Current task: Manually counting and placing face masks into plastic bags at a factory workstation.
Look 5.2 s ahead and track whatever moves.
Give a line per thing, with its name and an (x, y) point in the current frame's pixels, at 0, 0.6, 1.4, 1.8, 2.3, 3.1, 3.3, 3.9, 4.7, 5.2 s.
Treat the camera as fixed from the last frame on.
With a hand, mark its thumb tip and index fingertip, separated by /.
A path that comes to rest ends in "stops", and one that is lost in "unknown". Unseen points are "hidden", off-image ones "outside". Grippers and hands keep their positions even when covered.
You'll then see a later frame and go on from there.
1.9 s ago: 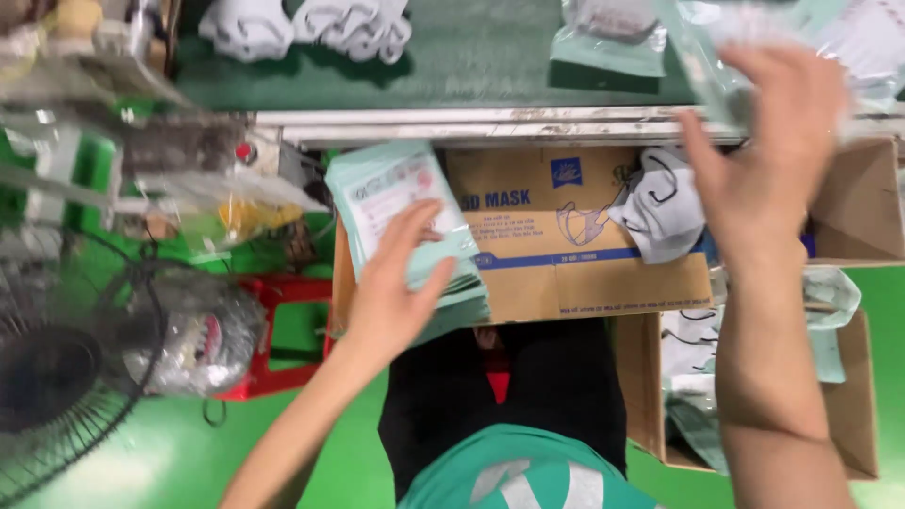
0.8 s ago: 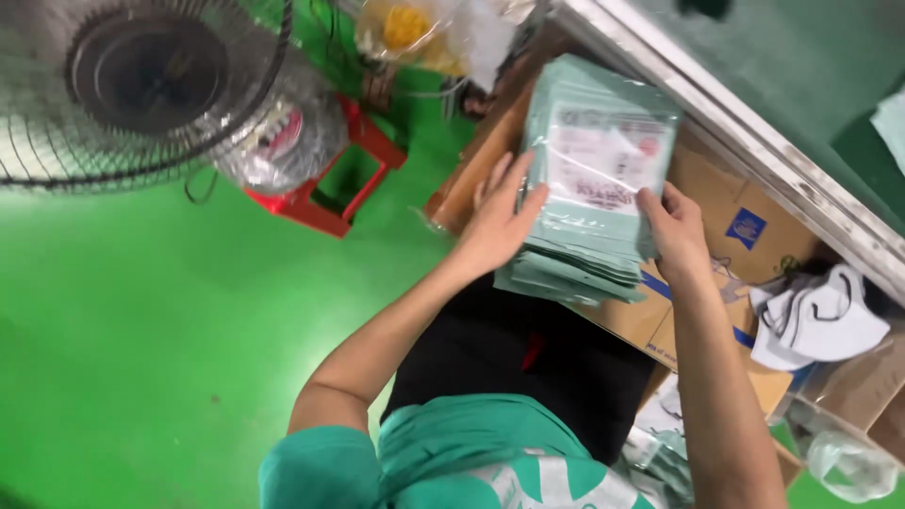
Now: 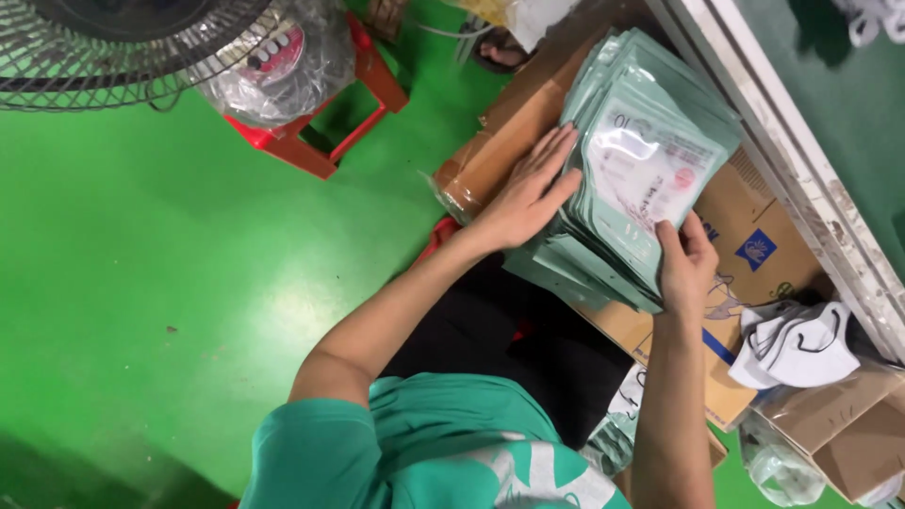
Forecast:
large stack of green plastic bags: (639, 173) (654, 196) stops
bunch of white face masks: outside outside (846, 370) (816, 374) (796, 373) (787, 336) (739, 338) (866, 416) (837, 379) (903, 497)
green plastic mask bag: hidden (623, 171) (623, 171) (623, 171) (623, 171) (661, 173) (696, 194) (817, 319) (759, 334) (814, 423)
left hand: (575, 179)/(568, 131) (550, 163)/(538, 97) (755, 335)/(807, 320) (717, 373)/(792, 318) (709, 358)/(771, 302) (665, 263)/(674, 260) (710, 293)/(741, 288) (842, 417)/(876, 377) (762, 491)/(775, 476) (838, 426)/(856, 424)
right hand: (664, 225)/(671, 201) (852, 190)/outside (836, 426)/outside (729, 371)/(856, 357) (713, 369)/(828, 365) (785, 337)/(797, 326) (741, 322)/(766, 304) (828, 404)/(831, 408) (778, 414)/(788, 402) (872, 473)/outside

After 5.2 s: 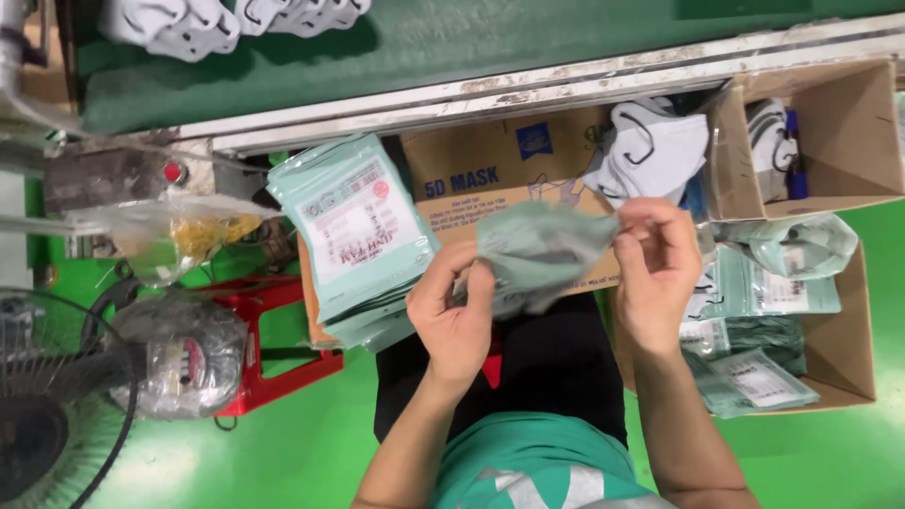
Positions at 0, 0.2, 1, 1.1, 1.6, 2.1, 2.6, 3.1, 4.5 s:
bunch of white face masks: (537, 276) (522, 291) (542, 293) (546, 288) hidden hidden hidden hidden hidden
green plastic mask bag: (537, 254) (518, 271) (540, 272) (547, 270) (896, 4) hidden hidden hidden hidden
bunch of white face masks: (651, 153) (651, 153) (651, 153) (651, 153) (626, 171) (603, 187) (565, 238) (570, 204) (440, 254)
green plastic mask bag: (353, 229) (353, 229) (353, 229) (353, 229) (353, 229) (353, 229) (353, 229) (353, 229) (318, 222)
left hand: (486, 268)/(487, 257) (463, 265)/(468, 255) (516, 267)/(515, 268) (525, 262)/(522, 256) (600, 177)/(576, 166) (580, 226)/(558, 172) (563, 267)/(510, 191) (489, 285)/(487, 245) (361, 257)/(359, 247)
right hand: (615, 237)/(638, 210) (616, 243)/(604, 221) (577, 255)/(575, 252) (572, 250)/(572, 245) (663, 152)/(672, 108) (612, 220)/(701, 130) (547, 264)/(609, 170) (584, 211)/(588, 184) (470, 241)/(462, 218)

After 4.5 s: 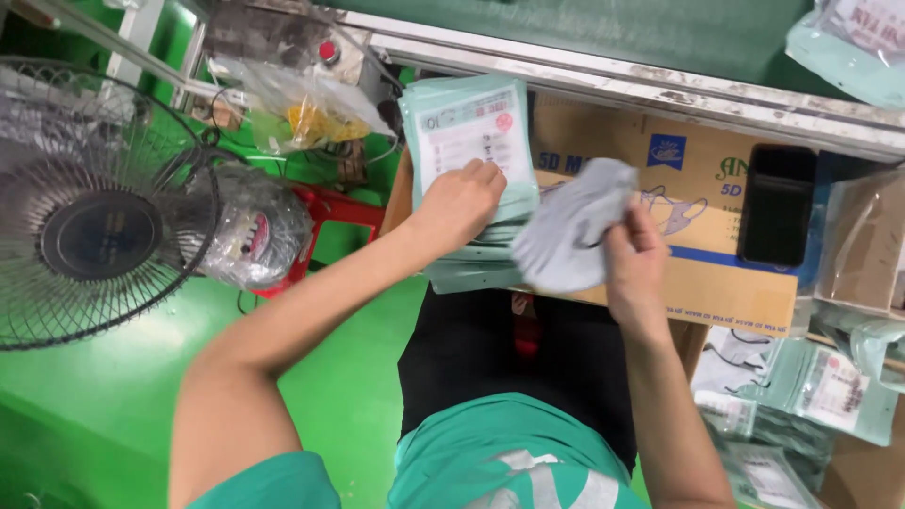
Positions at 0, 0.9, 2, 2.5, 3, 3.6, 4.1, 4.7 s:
bunch of white face masks: (577, 226) (658, 241) hidden hidden hidden outside stops
green plastic mask bag: (474, 153) (653, 178) (620, 279) (615, 308) (566, 320) outside stops
bunch of white face masks: (622, 0) (622, 0) (622, 0) (622, 0) (622, 0) outside (624, 112) (684, 237)
left hand: (491, 202)/(494, 192) (649, 255)/(616, 209) unknown
right hand: (605, 226)/(604, 202) (698, 246)/(740, 230) (626, 314)/(645, 298) (678, 293)/(679, 295) (587, 315)/(593, 285) (638, 30)/outside (670, 164)/(658, 112) (646, 267)/(733, 197)

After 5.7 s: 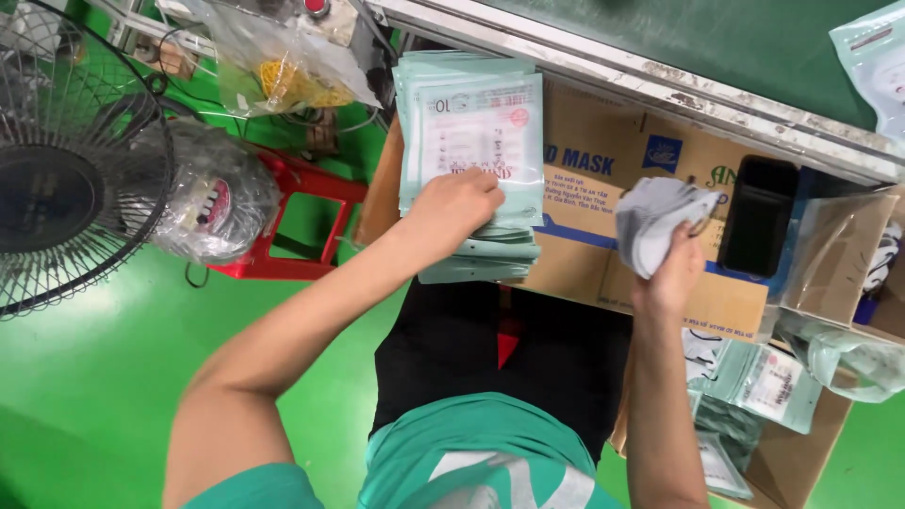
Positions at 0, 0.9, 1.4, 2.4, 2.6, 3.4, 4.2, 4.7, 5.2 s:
bunch of white face masks: (659, 219) (518, 178) (581, 172) (738, 203) (780, 250) (658, 264) (726, 271) (655, 213) (683, 252)
small stack of green plastic bags: hidden (462, 147) (517, 149) (683, 172) stops
green plastic mask bag: (477, 148) (473, 146) (523, 150) (658, 189) (641, 192) (613, 173) (701, 219) (609, 192) (618, 277)
left hand: (485, 214)/(485, 208) (399, 166)/(408, 138) (420, 141)/(411, 112) (620, 250)/(642, 233) (627, 257)/(644, 242) (608, 239)/(615, 232) (673, 260)/(660, 214) (605, 257)/(597, 241) (584, 245)/(603, 227)
right hand: (692, 226)/(677, 211) (549, 155)/(541, 157) (617, 162)/(602, 161) (746, 201)/(749, 198) (795, 248)/(785, 239) (684, 265)/(675, 256) (716, 291)/(733, 282) (628, 257)/(620, 239) (657, 307)/(667, 289)

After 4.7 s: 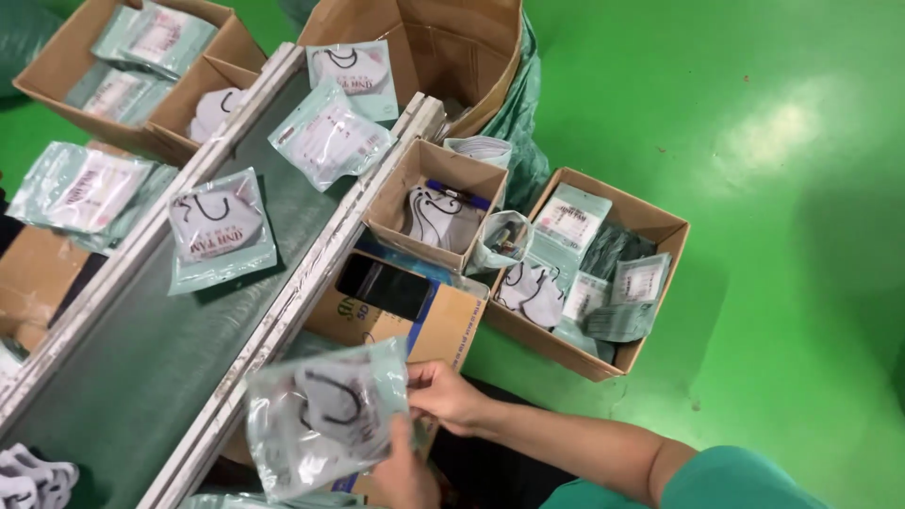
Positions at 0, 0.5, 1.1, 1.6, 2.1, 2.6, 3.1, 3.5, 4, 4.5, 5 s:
bunch of white face masks: (337, 410) (353, 423) (381, 445) (355, 470) (296, 362) (233, 245) stops
green plastic mask bag: (328, 417) (364, 492) (379, 425) (352, 447) (280, 388) (243, 275) stops
bunch of white face masks: (35, 478) (35, 478) (35, 478) (35, 478) (35, 478) (156, 344) (338, 381) (367, 379) (373, 375) (371, 368) (401, 328)
left hand: (388, 423)/(381, 412) (347, 488)/(339, 462) (336, 468)/(330, 465) (339, 450)/(332, 449) (267, 412)/(221, 411) (203, 328)/(196, 316) (410, 385)/(309, 374) (424, 372)/(344, 349) (395, 370)/(367, 349) (432, 362)/(347, 348) (373, 402)/(359, 390)
right hand: (390, 403)/(379, 398) (390, 472)/(376, 460) (397, 340)/(395, 342) (378, 396)/(380, 393) (312, 338)/(319, 339) (301, 324)/(265, 297) (406, 360)/(361, 314) (417, 385)/(369, 310) (430, 335)/(407, 323) (420, 371)/(385, 297) (428, 287)/(413, 274)

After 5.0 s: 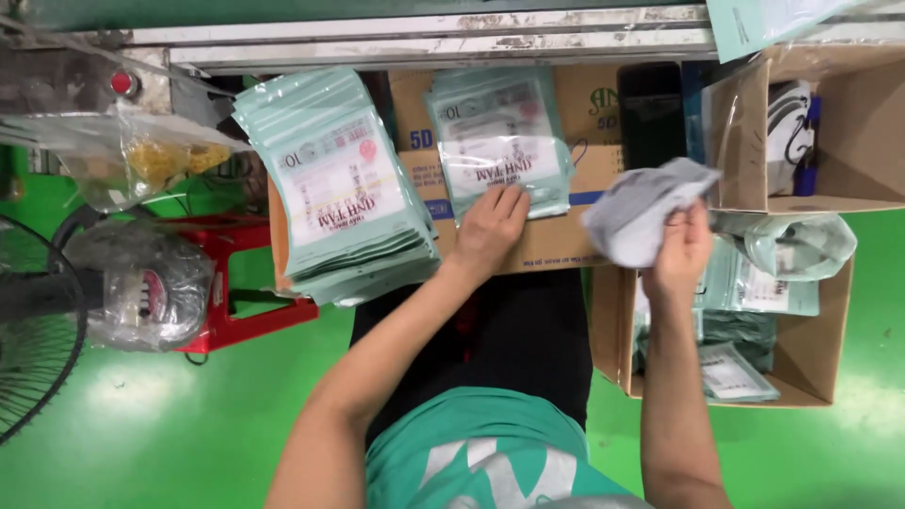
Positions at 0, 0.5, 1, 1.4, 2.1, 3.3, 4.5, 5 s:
large stack of green plastic bags: (337, 184) (337, 184) (337, 184) (337, 184) (337, 184) (337, 184) (330, 179) (370, 188)
bunch of white face masks: (646, 209) (583, 178) (568, 215) (583, 191) (571, 161) (570, 261) outside outside
green plastic mask bag: (501, 148) (496, 124) (508, 156) (567, 153) (575, 154) (575, 247) outside outside
left hand: (514, 207)/(522, 187) (520, 180)/(522, 156) (537, 193)/(536, 185) (525, 198)/(496, 164) (592, 297)/(594, 281) (536, 253)/(532, 240) (263, 185)/(274, 160) (286, 5)/outside
right hand: (672, 202)/(677, 176) (600, 173)/(589, 160) (574, 210)/(581, 196) (604, 204)/(612, 193) (616, 219)/(614, 208) (617, 243)/(619, 244) (403, 156)/(406, 132) (445, 169)/(447, 137)

